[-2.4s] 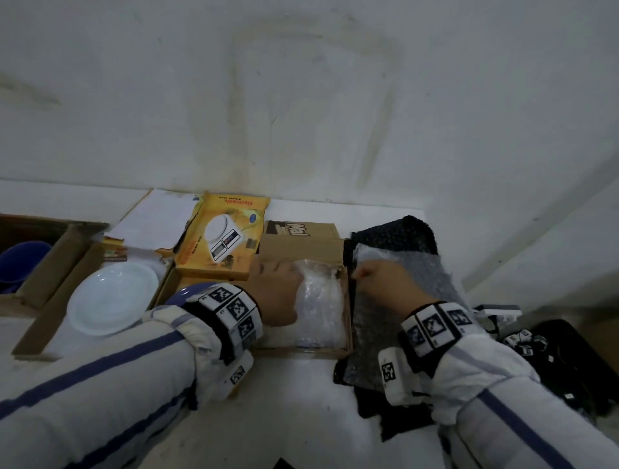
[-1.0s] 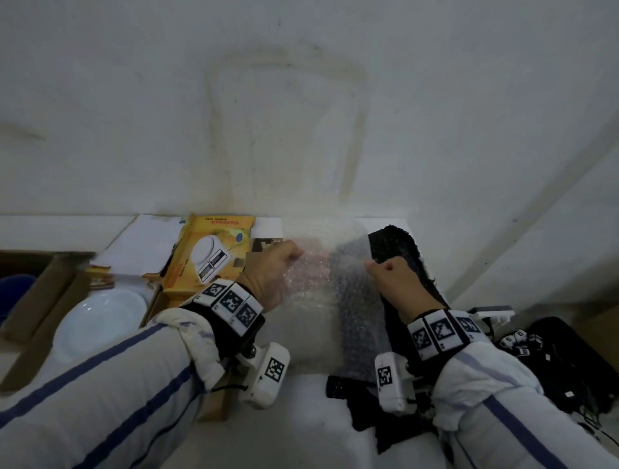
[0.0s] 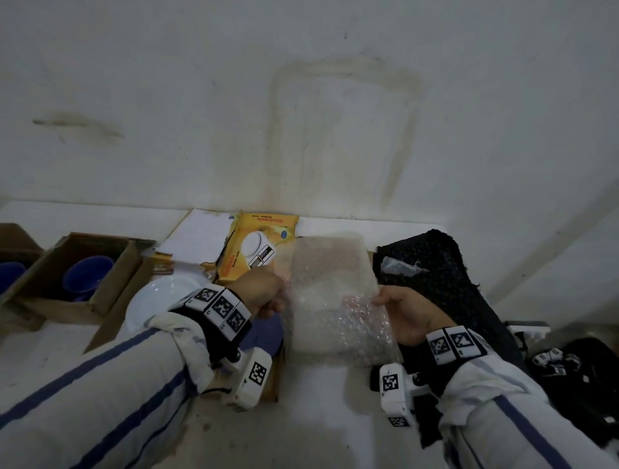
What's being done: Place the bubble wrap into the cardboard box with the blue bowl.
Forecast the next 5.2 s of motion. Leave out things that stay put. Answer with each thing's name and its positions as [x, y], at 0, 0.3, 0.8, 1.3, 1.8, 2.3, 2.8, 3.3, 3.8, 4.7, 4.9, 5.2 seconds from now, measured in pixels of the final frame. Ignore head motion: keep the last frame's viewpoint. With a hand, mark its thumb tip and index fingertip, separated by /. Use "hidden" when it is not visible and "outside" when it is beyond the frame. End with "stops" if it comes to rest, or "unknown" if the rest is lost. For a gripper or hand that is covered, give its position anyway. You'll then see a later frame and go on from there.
clear bubble wrap sheet: [334, 300] [334, 290] [344, 256] [338, 306] [332, 314] stops
left hand: [281, 282]/[288, 283] [281, 278]/[289, 284] [285, 244]/[279, 228] [298, 318]/[296, 305] [309, 338]/[311, 286] [314, 337]/[312, 281] [303, 321]/[306, 286] [308, 322]/[304, 283] [304, 331]/[309, 285] [322, 337]/[327, 286] [308, 330]/[311, 282] [303, 330]/[311, 285]
right hand: [372, 308]/[346, 300] [380, 278]/[385, 276] [391, 264]/[386, 241] [378, 322]/[386, 333] [368, 330]/[357, 286] [362, 320]/[360, 304] [370, 338]/[367, 297] [371, 328]/[370, 312] [369, 332]/[363, 310] [353, 313]/[339, 281] [375, 333]/[367, 300] [365, 327]/[357, 289]

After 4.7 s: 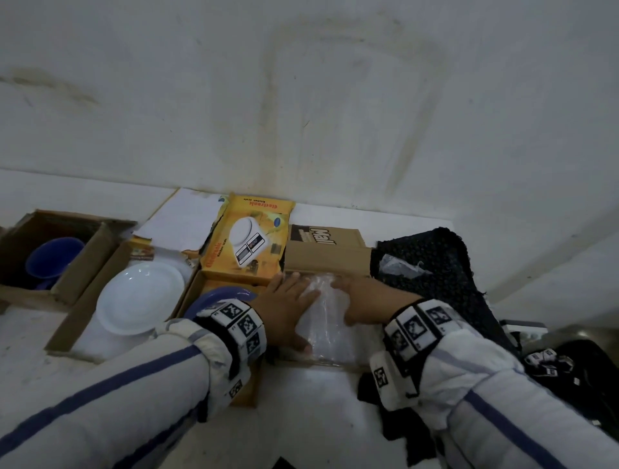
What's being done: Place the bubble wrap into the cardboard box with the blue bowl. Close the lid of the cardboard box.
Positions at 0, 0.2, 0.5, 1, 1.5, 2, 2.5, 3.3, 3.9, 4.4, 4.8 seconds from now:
clear bubble wrap sheet: [327, 321] [326, 320] [324, 318] [327, 319] [324, 319] [328, 319] [342, 319] [338, 301] [337, 301] [342, 304] [346, 324]
left hand: [310, 342]/[319, 285] [295, 333]/[303, 280] [290, 332]/[303, 282] [289, 332]/[303, 283] [288, 334]/[304, 284] [296, 320]/[303, 273] [334, 349]/[338, 297] [353, 355]/[363, 329] [347, 357]/[358, 330] [347, 359]/[358, 332] [326, 327]/[344, 315]
right hand: [346, 318]/[333, 280] [368, 341]/[362, 303] [358, 332]/[352, 290] [369, 345]/[363, 298] [360, 339]/[357, 303] [357, 324]/[362, 309] [361, 273]/[361, 247] [377, 257]/[378, 261] [364, 252]/[371, 250] [366, 255]/[372, 243] [369, 252]/[367, 246]

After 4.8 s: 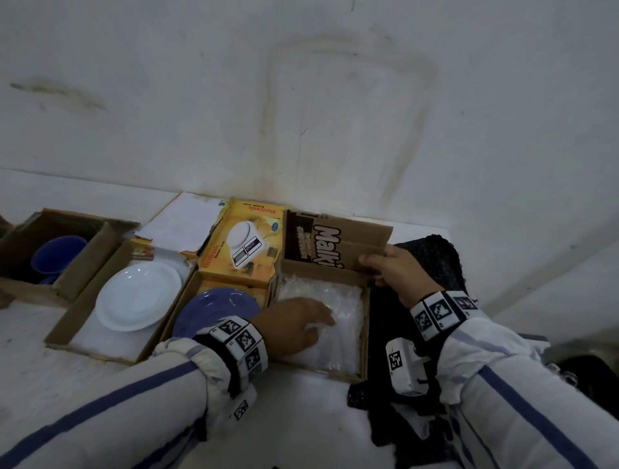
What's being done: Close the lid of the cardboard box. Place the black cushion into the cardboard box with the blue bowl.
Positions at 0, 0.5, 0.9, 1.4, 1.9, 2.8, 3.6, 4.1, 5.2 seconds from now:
clear bubble wrap sheet: [334, 324] [307, 353] [307, 353] hidden hidden hidden hidden hidden hidden
brown cardboard box with lid: [326, 292] [320, 321] [319, 327] [320, 319] [320, 320] [322, 315] [322, 314] [322, 312] [324, 328]
left hand: [316, 328]/[335, 317] [266, 311]/[280, 305] [275, 317]/[277, 300] [267, 333]/[275, 306] [272, 361]/[292, 327] [299, 363]/[290, 349] [291, 361]/[295, 346] [290, 363]/[295, 347] [364, 301]/[369, 297]
right hand: [360, 255]/[358, 250] [363, 316]/[360, 292] [381, 355]/[358, 327] [320, 359]/[320, 346] [315, 370]/[306, 359] [304, 395]/[322, 365] [302, 397]/[320, 359] [323, 395]/[325, 363] [401, 314]/[398, 309]

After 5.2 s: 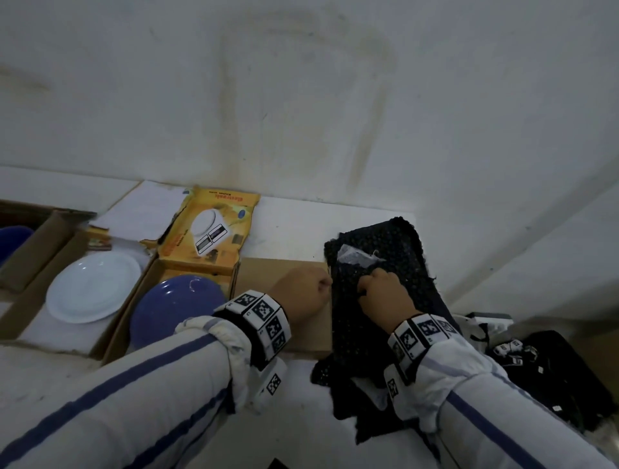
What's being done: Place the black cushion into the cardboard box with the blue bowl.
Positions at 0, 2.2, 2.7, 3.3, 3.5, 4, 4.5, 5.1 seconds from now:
small black cushion piece: hidden [165, 373] [178, 375] stops
small black cushion piece: hidden hidden hidden hidden [349, 274] [228, 274] [106, 359] [112, 379]
left hand: [325, 283]/[330, 279] [151, 379]/[175, 341] [232, 300]/[244, 297] [330, 281]/[337, 277] [352, 292]/[346, 257] [226, 271]/[222, 262] [114, 347]/[123, 345] [122, 361]/[125, 365]
right hand: [362, 295]/[360, 291] [184, 363]/[191, 359] [265, 282]/[262, 282] [356, 295]/[359, 292] [353, 273]/[356, 276] [233, 276]/[235, 261] [139, 351]/[127, 350] [153, 353]/[148, 353]

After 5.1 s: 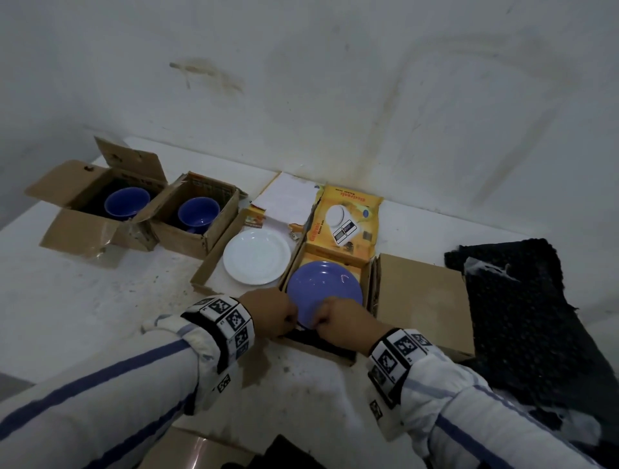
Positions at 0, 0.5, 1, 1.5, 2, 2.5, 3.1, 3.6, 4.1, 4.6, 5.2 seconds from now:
small black cushion piece: hidden hidden hidden [480, 285] [427, 266] [345, 252] [342, 262] [347, 268] [337, 262] stops
left hand: [292, 323]/[288, 327] [331, 296]/[328, 296] [455, 288]/[456, 285] [503, 303]/[489, 274] [442, 267]/[431, 257] [329, 269]/[333, 245] [337, 286]/[334, 263] [350, 294]/[353, 263] [416, 267]/[418, 253] [474, 286]/[476, 282] [501, 263]/[498, 242]
right hand: [319, 322]/[308, 321] [351, 299]/[346, 303] [492, 306]/[495, 297] [514, 285]/[510, 293] [439, 263]/[457, 266] [361, 256]/[358, 252] [352, 271]/[351, 266] [363, 281]/[362, 281] [469, 263]/[453, 258] [494, 304]/[488, 302] [497, 238]/[502, 243]

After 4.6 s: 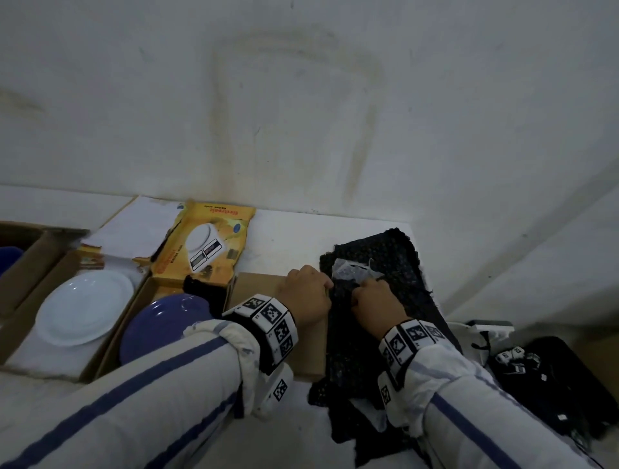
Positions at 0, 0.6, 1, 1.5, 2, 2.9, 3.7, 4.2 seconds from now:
small black cushion piece: hidden [316, 253] [180, 259] [142, 288] [150, 286] [172, 287] [158, 290] [158, 290]
left hand: [325, 293]/[333, 286] [327, 269]/[324, 246] [177, 264]/[174, 259] [122, 296]/[120, 288] [139, 296]/[137, 301] [151, 292]/[169, 278] [295, 282]/[307, 275] [345, 295]/[348, 277]
right hand: [357, 304]/[355, 301] [324, 242]/[330, 247] [196, 265]/[187, 240] [163, 276]/[163, 275] [164, 291]/[161, 293] [201, 300]/[206, 299] [340, 277]/[329, 274] [374, 298]/[368, 291]

